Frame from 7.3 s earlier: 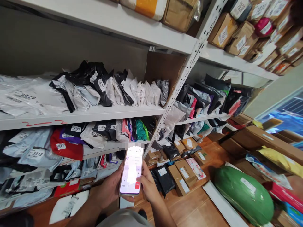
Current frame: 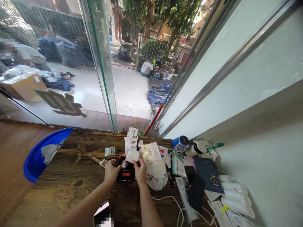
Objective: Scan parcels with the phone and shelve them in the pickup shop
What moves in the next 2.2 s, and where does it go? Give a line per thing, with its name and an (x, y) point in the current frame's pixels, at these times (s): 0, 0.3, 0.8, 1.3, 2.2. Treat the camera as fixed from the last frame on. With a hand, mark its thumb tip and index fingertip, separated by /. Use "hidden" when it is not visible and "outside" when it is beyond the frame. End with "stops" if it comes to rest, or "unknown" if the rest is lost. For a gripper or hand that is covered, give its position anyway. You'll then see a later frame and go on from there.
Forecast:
strip of white number labels: (132, 146) (132, 144) (134, 144) (133, 148) (128, 162)
left hand: (119, 164)/(115, 160) (124, 159)/(127, 151) (122, 160)/(128, 155) (129, 158)/(130, 152) (126, 171)/(119, 177)
right hand: (134, 159)/(134, 161) (135, 157)/(134, 158) (142, 152)/(141, 151) (139, 158)/(138, 157) (124, 168)/(124, 174)

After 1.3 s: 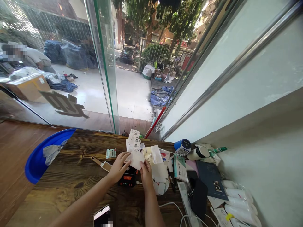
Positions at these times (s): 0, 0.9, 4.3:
strip of white number labels: (134, 150) (130, 165) (48, 215)
left hand: (130, 161)/(132, 155) (127, 174)/(120, 180) unknown
right hand: (141, 160)/(139, 159) (126, 171)/(126, 177) (78, 184)/(81, 184)

